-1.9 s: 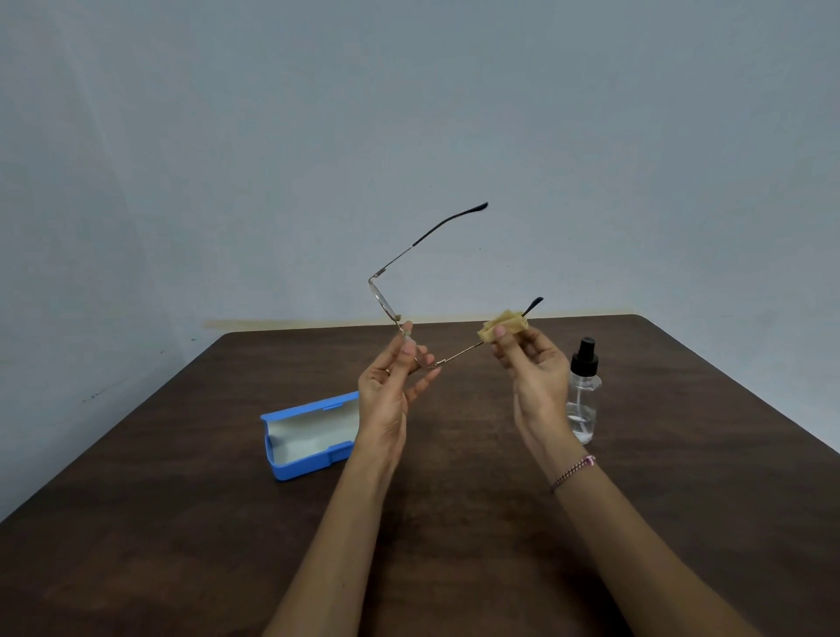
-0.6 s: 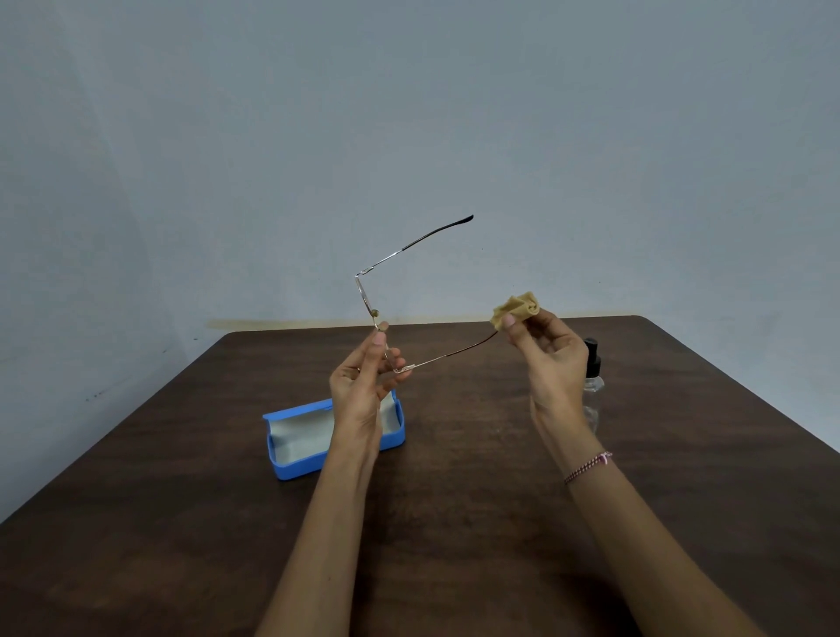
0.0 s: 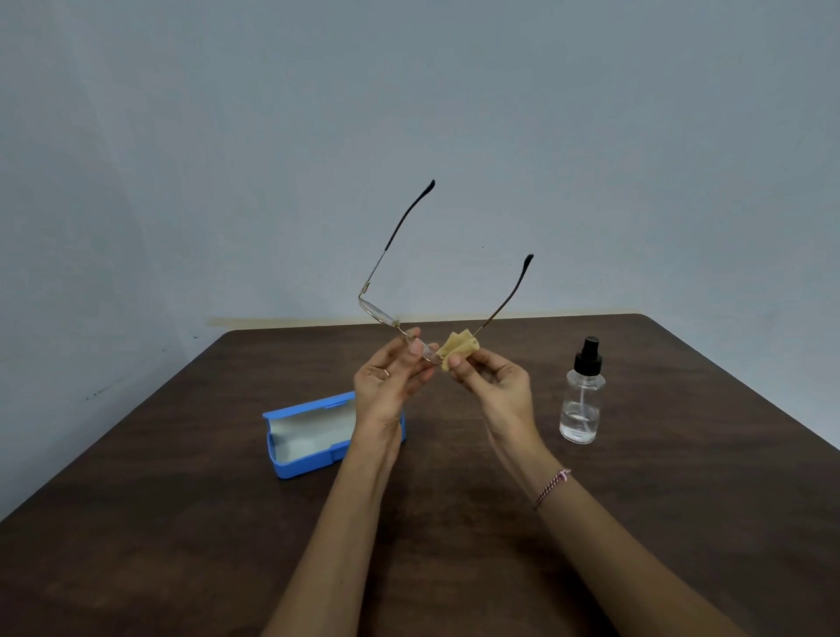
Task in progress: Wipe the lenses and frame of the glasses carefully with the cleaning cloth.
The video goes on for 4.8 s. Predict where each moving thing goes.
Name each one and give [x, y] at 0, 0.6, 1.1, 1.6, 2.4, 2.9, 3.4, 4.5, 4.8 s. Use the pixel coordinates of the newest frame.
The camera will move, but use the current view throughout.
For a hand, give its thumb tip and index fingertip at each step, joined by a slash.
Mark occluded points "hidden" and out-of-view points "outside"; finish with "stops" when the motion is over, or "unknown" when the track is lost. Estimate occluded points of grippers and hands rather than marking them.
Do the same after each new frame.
thin metal-framed glasses: [404, 331] [429, 348] [426, 346] [426, 351] [431, 355] [422, 353] [437, 352] [451, 344] [450, 345]
yellow cleaning cloth: [458, 347] [482, 342] [488, 336] [547, 293] [563, 289] [552, 292] [487, 318] [456, 341] [462, 343]
left hand: [425, 345]/[422, 330] [464, 373]/[448, 341] [460, 371]/[447, 338] [454, 376]/[446, 346] [437, 363]/[432, 338] [415, 350]/[404, 322] [447, 362]/[419, 331] [453, 373]/[433, 324] [451, 373]/[437, 328]
right hand: [448, 360]/[451, 347] [462, 350]/[469, 344] [472, 341]/[482, 337] [533, 300]/[547, 292] [544, 293]/[562, 286] [538, 301]/[553, 293] [477, 331]/[483, 318] [456, 344]/[450, 355] [452, 345]/[450, 356]

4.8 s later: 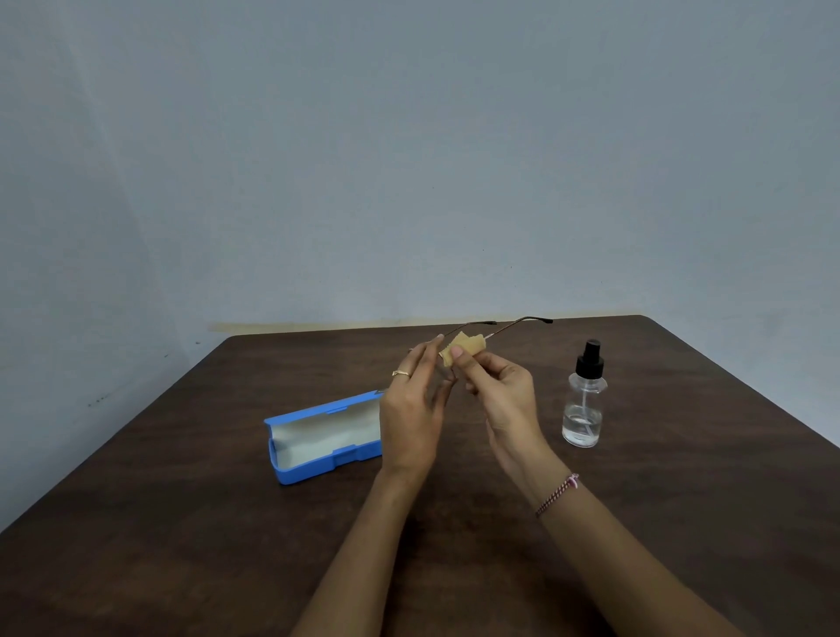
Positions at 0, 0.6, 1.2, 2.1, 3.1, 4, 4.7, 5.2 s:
thin metal-framed glasses: [451, 349] [449, 352] [454, 349] [449, 346] [437, 343] [433, 342] [438, 348] [443, 344]
yellow cleaning cloth: [463, 347] [474, 346] [505, 328] [519, 317] [531, 313] [467, 343] [453, 338] [459, 346]
left hand: [452, 378]/[438, 332] [451, 380]/[440, 337] [453, 377]/[441, 342] [443, 373]/[432, 336] [435, 371]/[418, 333] [433, 369]/[411, 330] [441, 376]/[420, 324] [441, 374]/[418, 320]
right hand: [453, 349]/[452, 360] [459, 347]/[460, 356] [488, 329]/[485, 329] [501, 322]/[500, 317] [521, 314]/[517, 309] [451, 358]/[452, 346] [450, 349]/[437, 344] [448, 358]/[474, 332]

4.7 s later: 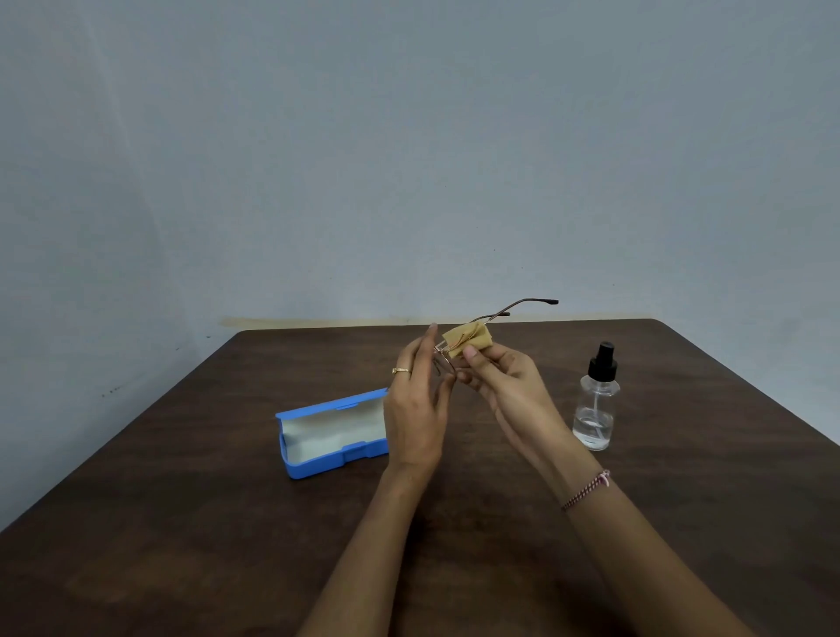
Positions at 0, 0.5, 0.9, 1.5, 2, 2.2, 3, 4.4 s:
thin metal-framed glasses: [450, 347] [455, 343] [460, 347] [462, 347] [467, 345] [467, 354] [464, 359] [452, 342]
yellow cleaning cloth: [466, 338] [472, 346] [452, 351] [450, 349] [456, 349] [481, 336] [470, 349] [537, 326]
left hand: [452, 375]/[433, 323] [452, 373]/[431, 319] [455, 372]/[442, 322] [455, 368]/[444, 322] [460, 373]/[450, 329] [470, 375]/[454, 329] [471, 376]/[456, 331] [447, 373]/[434, 326]
right hand: [463, 349]/[449, 343] [460, 357]/[487, 332] [458, 361]/[456, 335] [458, 360]/[453, 338] [458, 360]/[457, 335] [483, 342]/[484, 317] [485, 357]/[472, 330] [558, 338]/[539, 311]

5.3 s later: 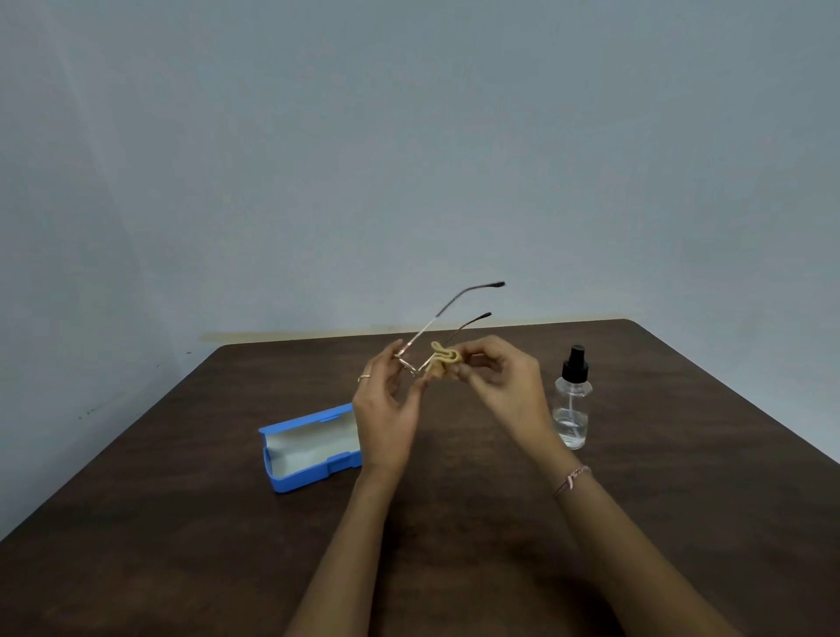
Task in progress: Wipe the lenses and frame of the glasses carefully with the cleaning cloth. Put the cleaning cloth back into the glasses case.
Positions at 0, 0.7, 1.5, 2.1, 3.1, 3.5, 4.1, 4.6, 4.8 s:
thin metal-framed glasses: [419, 352] [428, 369] [461, 387] [465, 392] [476, 412] [477, 424] [479, 428] [470, 425] [470, 425]
yellow cleaning cloth: [442, 360] [474, 477] [475, 478] [475, 478] [475, 478] [475, 478] [475, 478] [470, 475] [468, 472]
left hand: [427, 376]/[405, 338] [430, 372]/[407, 356] [447, 384]/[433, 382] [450, 376]/[413, 369] [439, 401]/[438, 390] [439, 410]/[440, 399] [448, 416]/[432, 394] [453, 454]/[451, 444] [446, 462]/[454, 449]
right hand: [454, 368]/[453, 353] [475, 470]/[473, 458] [499, 393]/[509, 370] [512, 389]/[509, 382] [523, 399]/[516, 395] [532, 411]/[519, 411] [526, 413]/[520, 403] [467, 466]/[482, 460] [476, 459]/[488, 466]

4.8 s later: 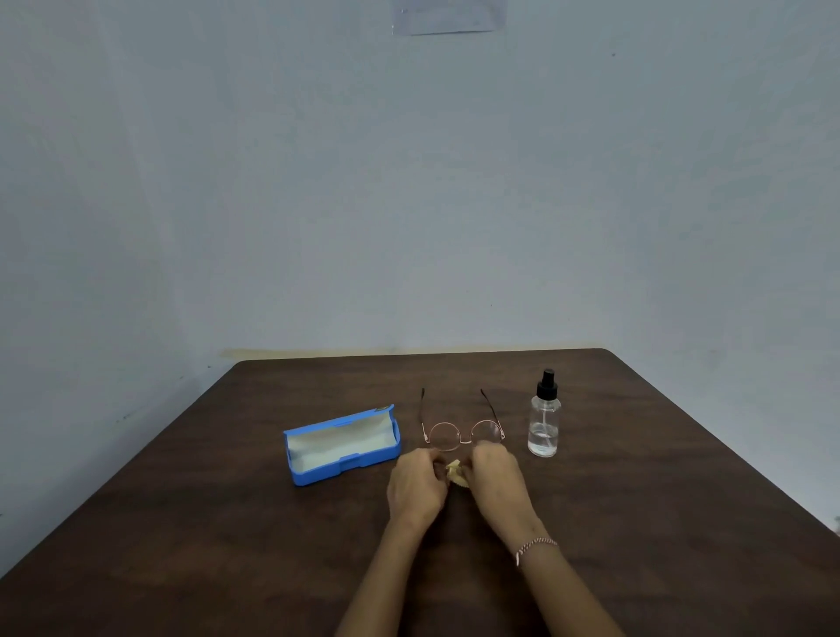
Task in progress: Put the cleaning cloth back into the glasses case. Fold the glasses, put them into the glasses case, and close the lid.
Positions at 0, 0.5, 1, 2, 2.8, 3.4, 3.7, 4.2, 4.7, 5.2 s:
yellow cleaning cloth: [457, 473] [444, 470] [412, 456] [333, 427] [334, 434] [333, 447] [333, 464] stops
left hand: [438, 464]/[446, 454] [424, 456]/[436, 449] [400, 469]/[390, 446] [303, 425]/[287, 406] [300, 440]/[292, 411] [297, 460]/[291, 415] [295, 470]/[284, 420] [295, 445]/[287, 425] [449, 420]/[430, 396] [448, 433]/[433, 420]
right hand: [463, 462]/[474, 468] [452, 451]/[449, 454] [439, 427]/[444, 415] [379, 418]/[375, 412] [383, 421]/[381, 413] [383, 435]/[376, 428] [386, 445]/[379, 438] [424, 416]/[422, 408] [486, 432]/[502, 415] [495, 428]/[501, 424]

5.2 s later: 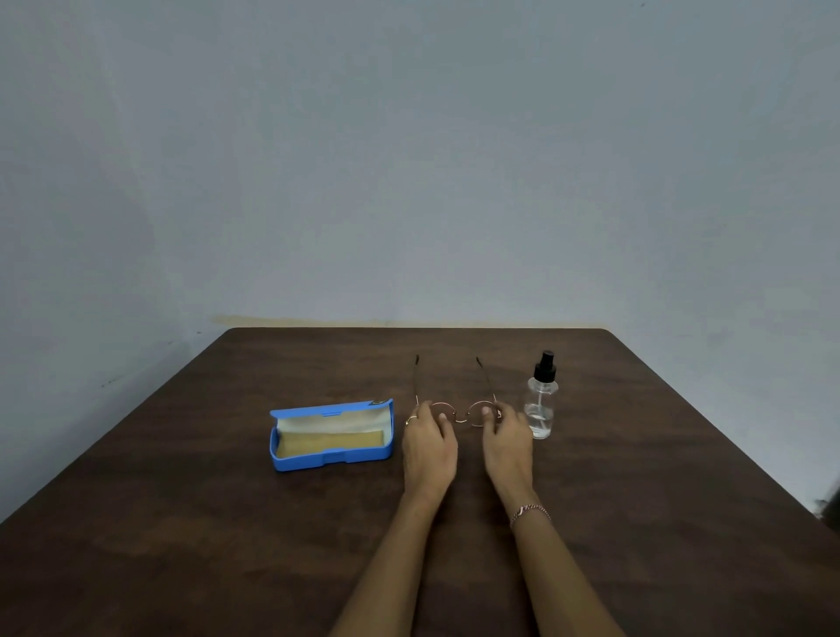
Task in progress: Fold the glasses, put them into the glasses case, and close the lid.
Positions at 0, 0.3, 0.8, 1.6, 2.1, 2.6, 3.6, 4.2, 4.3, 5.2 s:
thin metal-framed glasses: [461, 415] [458, 403] [454, 403] [461, 406] [462, 405] [457, 401] [356, 427] [334, 414] [334, 415] [326, 430]
left hand: [440, 411]/[426, 398] [428, 395]/[428, 395] [412, 402]/[416, 387] [414, 410]/[426, 390] [419, 404]/[412, 384] [412, 405]/[410, 386] [310, 432]/[311, 424] [286, 426]/[292, 417] [284, 431]/[290, 421] [270, 443]/[283, 426]
right hand: [489, 407]/[495, 403] [490, 397]/[487, 407] [499, 414]/[494, 404] [505, 411]/[508, 387] [517, 417]/[511, 387] [517, 410]/[505, 385] [401, 427]/[396, 420] [388, 427]/[372, 416] stops

